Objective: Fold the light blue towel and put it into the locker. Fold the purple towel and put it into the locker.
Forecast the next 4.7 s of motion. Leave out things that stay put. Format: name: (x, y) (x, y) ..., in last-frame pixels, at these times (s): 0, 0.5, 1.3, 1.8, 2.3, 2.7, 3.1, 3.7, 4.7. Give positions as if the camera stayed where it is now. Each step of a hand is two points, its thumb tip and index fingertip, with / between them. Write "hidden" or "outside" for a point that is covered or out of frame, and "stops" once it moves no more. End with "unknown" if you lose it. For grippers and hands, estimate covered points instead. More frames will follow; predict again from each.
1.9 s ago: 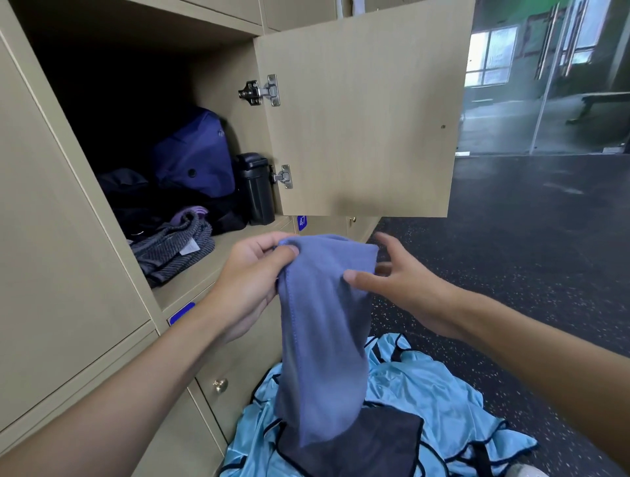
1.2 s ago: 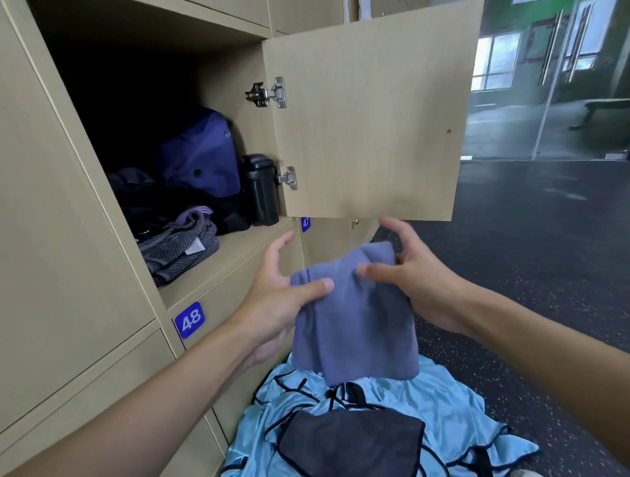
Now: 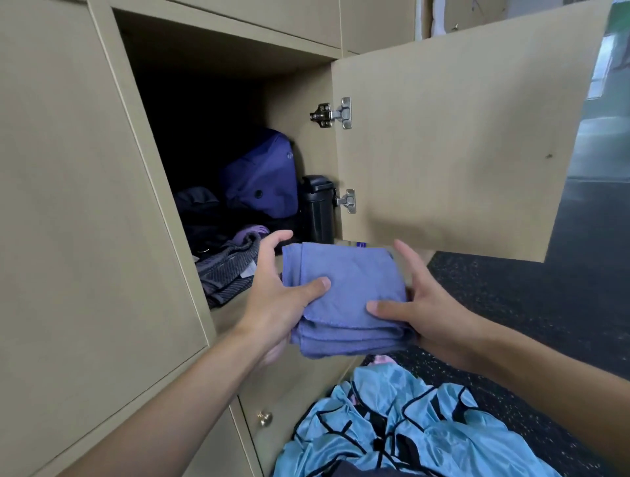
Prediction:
light blue towel: (346, 298) (262, 237) (226, 261) (229, 262) stops
purple towel with gray back and black trim: (359, 470) (359, 470) (359, 470) (359, 470) (359, 470) (359, 470) outside (435, 476) outside
left hand: (330, 281)/(300, 232) (256, 245)/(237, 216) (229, 266)/(210, 244) (232, 267)/(210, 248) (292, 284)/(280, 265) (366, 435)/(354, 412) outside/(361, 455) (353, 422)/(352, 424) (413, 350)/(419, 327)
right hand: (365, 307)/(386, 238) (284, 233)/(276, 212) (244, 276)/(241, 237) (248, 276)/(246, 235) (308, 311)/(304, 275) (393, 447)/(389, 425) outside/(435, 476) (447, 442)/(456, 451) (402, 321)/(399, 325)

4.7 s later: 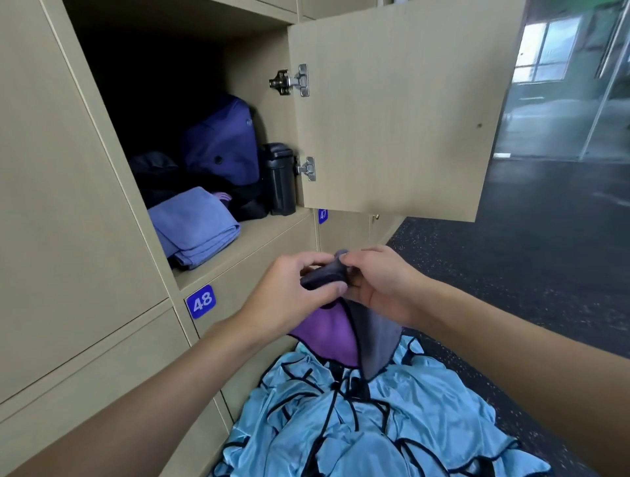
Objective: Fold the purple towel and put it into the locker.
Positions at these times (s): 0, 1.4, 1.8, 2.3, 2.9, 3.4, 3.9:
purple towel with gray back and black trim: (346, 325) (314, 328) (340, 321) (320, 340) (359, 294) (353, 318) (329, 312)
left hand: (344, 285)/(348, 264) (311, 234)/(288, 268) (312, 279)/(302, 249) (308, 247)/(311, 232) (333, 288)/(292, 236) (358, 293)/(339, 253) (307, 246)/(297, 236)
right hand: (339, 264)/(334, 266) (310, 273)/(308, 272) (347, 233)/(350, 228) (309, 280)/(313, 220) (361, 235)/(358, 236) (334, 262)/(356, 219) (328, 277)/(344, 232)

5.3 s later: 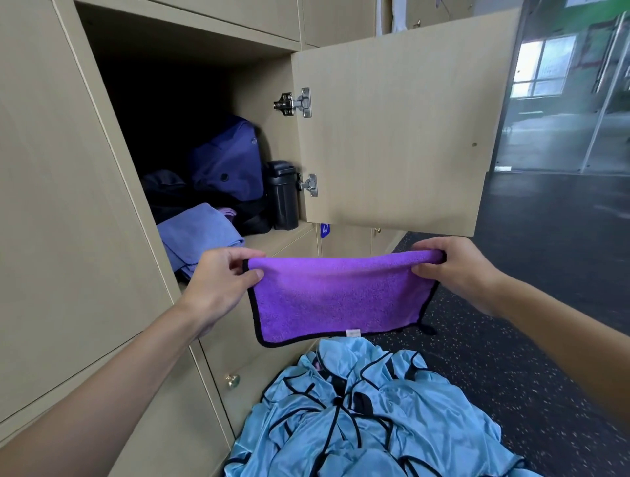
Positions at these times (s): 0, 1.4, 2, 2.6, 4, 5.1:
purple towel with gray back and black trim: (343, 295) (325, 293) (322, 269) (246, 216) (182, 214) (190, 216)
left hand: (258, 274)/(266, 257) (289, 238)/(294, 229) (314, 291)/(294, 237) (234, 229)/(223, 232) (208, 241)/(164, 212) (299, 305)/(289, 276)
right hand: (413, 269)/(408, 250) (337, 288)/(356, 237) (329, 264)/(332, 233) (263, 218)/(264, 206) (201, 240)/(194, 209) (308, 294)/(307, 271)

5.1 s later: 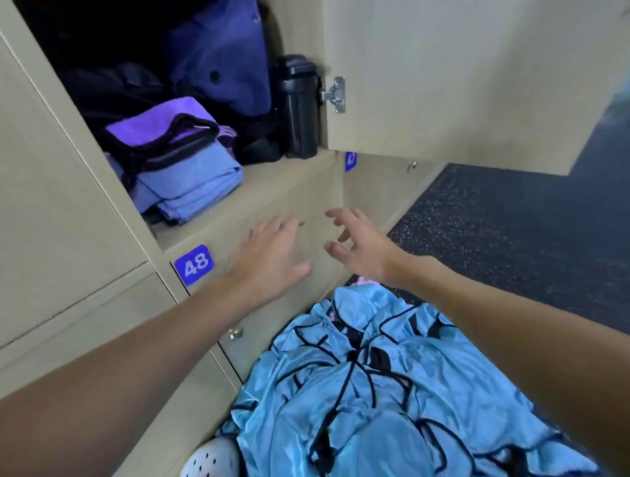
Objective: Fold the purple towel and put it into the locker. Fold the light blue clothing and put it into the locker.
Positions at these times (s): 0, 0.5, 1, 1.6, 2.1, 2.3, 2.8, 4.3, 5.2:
light blue satin clothing with black trim: (359, 413) (359, 413) (367, 450) outside hidden hidden outside hidden outside
left hand: (313, 257)/(301, 218) (356, 398)/(346, 365) (343, 364)/(334, 373) (288, 207)/(299, 213) (337, 246)/(342, 257) (373, 273)/(389, 250) (327, 181)/(337, 190) (413, 295)/(384, 266) (344, 163)/(340, 155)
right hand: (325, 243)/(325, 212) (390, 402)/(392, 383) (368, 383)/(377, 358) (364, 263)/(367, 277) (381, 248)/(370, 255) (395, 238)/(390, 246) (406, 250)/(404, 245) (429, 196)/(427, 214) (404, 232)/(433, 261)

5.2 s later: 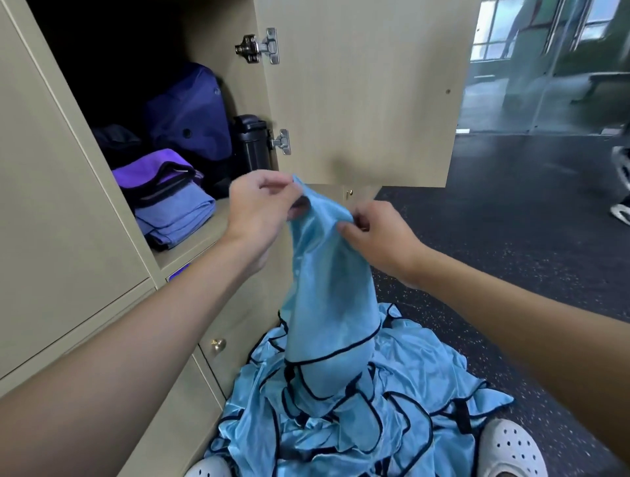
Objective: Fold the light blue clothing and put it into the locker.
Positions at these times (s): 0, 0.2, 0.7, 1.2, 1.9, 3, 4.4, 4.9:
light blue satin clothing with black trim: (330, 310) (341, 321) (339, 316) (300, 294) (331, 336) (319, 334) (333, 339) (334, 333)
left hand: (301, 186)/(297, 182) (348, 257)/(338, 234) (322, 215)/(320, 221) (286, 175)/(297, 179) (313, 251)/(314, 255) (284, 236)/(298, 220) (270, 237)/(278, 230) (300, 237)/(298, 238)
right hand: (342, 225)/(359, 237) (343, 209)/(354, 228) (346, 206)/(345, 210) (323, 234)/(318, 229) (322, 237)/(328, 242) (332, 255)/(340, 258) (337, 225)/(337, 206) (333, 225)/(345, 196)

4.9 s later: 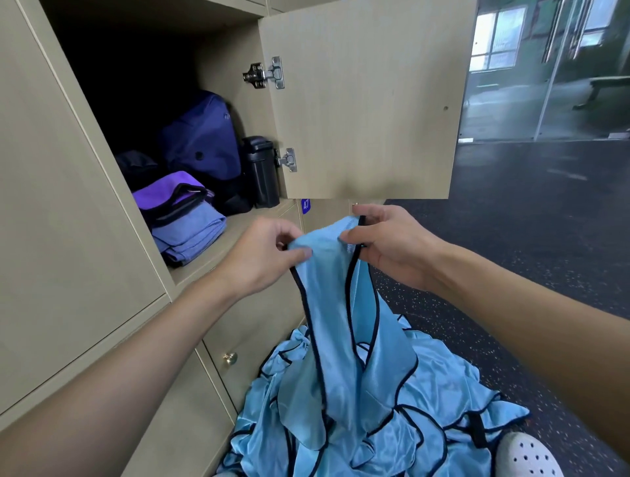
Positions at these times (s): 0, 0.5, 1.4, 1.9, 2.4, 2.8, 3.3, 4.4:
light blue satin clothing with black trim: (343, 344) (314, 336) (329, 348) (320, 341) (326, 350) (314, 344) (309, 335) (309, 341)
left hand: (308, 252)/(305, 254) (300, 205)/(270, 227) (318, 214)/(305, 229) (320, 214)/(300, 229) (299, 174)/(284, 183) (304, 237)/(277, 247) (318, 215)/(312, 216) (316, 229)/(307, 236)
right hand: (338, 240)/(349, 212) (338, 224)/(341, 244) (315, 230)/(321, 207) (313, 238)/(309, 237) (317, 268)/(317, 275) (327, 270)/(320, 263) (327, 241)/(336, 245) (346, 244)/(331, 236)

